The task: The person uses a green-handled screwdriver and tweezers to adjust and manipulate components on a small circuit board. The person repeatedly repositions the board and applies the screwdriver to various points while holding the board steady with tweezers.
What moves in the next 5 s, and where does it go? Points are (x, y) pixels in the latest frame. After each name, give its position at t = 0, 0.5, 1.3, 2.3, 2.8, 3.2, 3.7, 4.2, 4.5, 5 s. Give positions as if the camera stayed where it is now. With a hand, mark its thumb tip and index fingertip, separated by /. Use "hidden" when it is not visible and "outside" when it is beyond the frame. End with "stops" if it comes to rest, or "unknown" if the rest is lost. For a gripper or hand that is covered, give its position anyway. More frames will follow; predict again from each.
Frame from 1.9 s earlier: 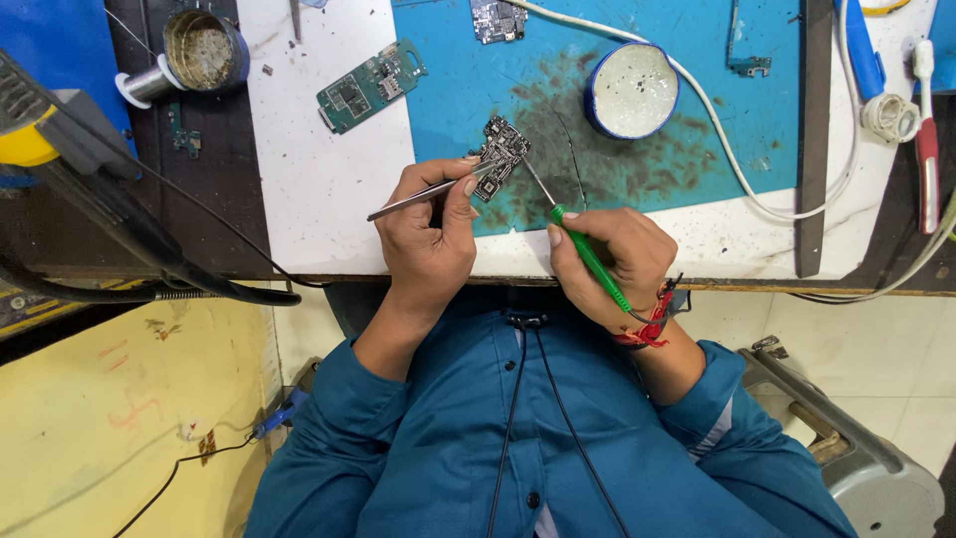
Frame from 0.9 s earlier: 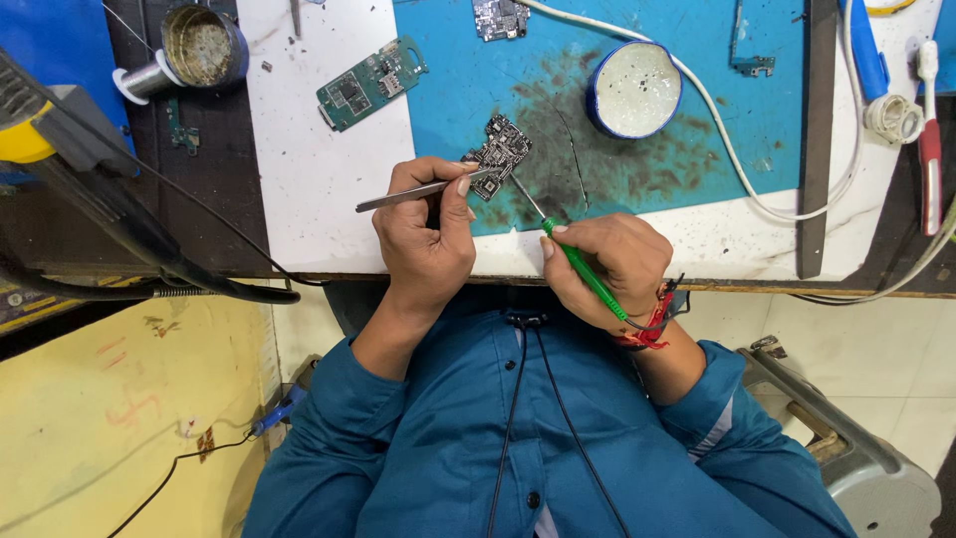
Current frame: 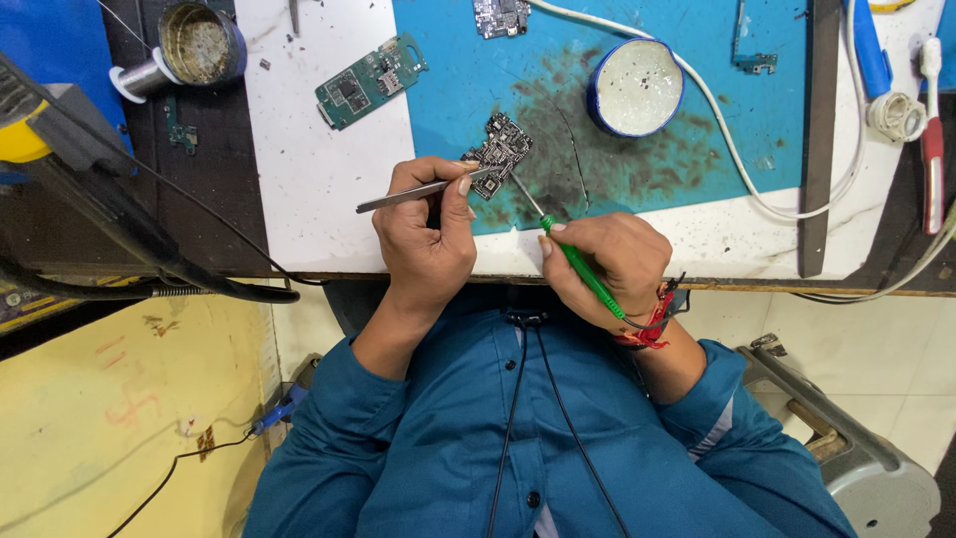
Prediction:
green-handled screwdriver: (568, 250) (569, 249) (575, 251) (577, 252) (574, 250) (575, 250) (589, 237) stops
metal tweezers: (427, 190) (427, 189) (424, 191) (394, 218) (389, 244) (393, 238) (402, 194) (418, 203) stops
left hand: (464, 176)/(461, 169) (465, 175)/(461, 171) (464, 179)/(455, 170) (431, 197)/(419, 180) (427, 225)/(417, 209) (432, 215)/(425, 198) (459, 179)/(453, 169) (473, 183)/(467, 173) stops
right hand: (549, 241)/(560, 231) (548, 241)/(561, 232) (555, 240)/(571, 232) (557, 238)/(575, 229) (554, 236)/(572, 230) (555, 237)/(573, 230) (568, 226)/(581, 215) (571, 220)/(582, 210) (568, 220)/(578, 210) (564, 221)/(574, 213)

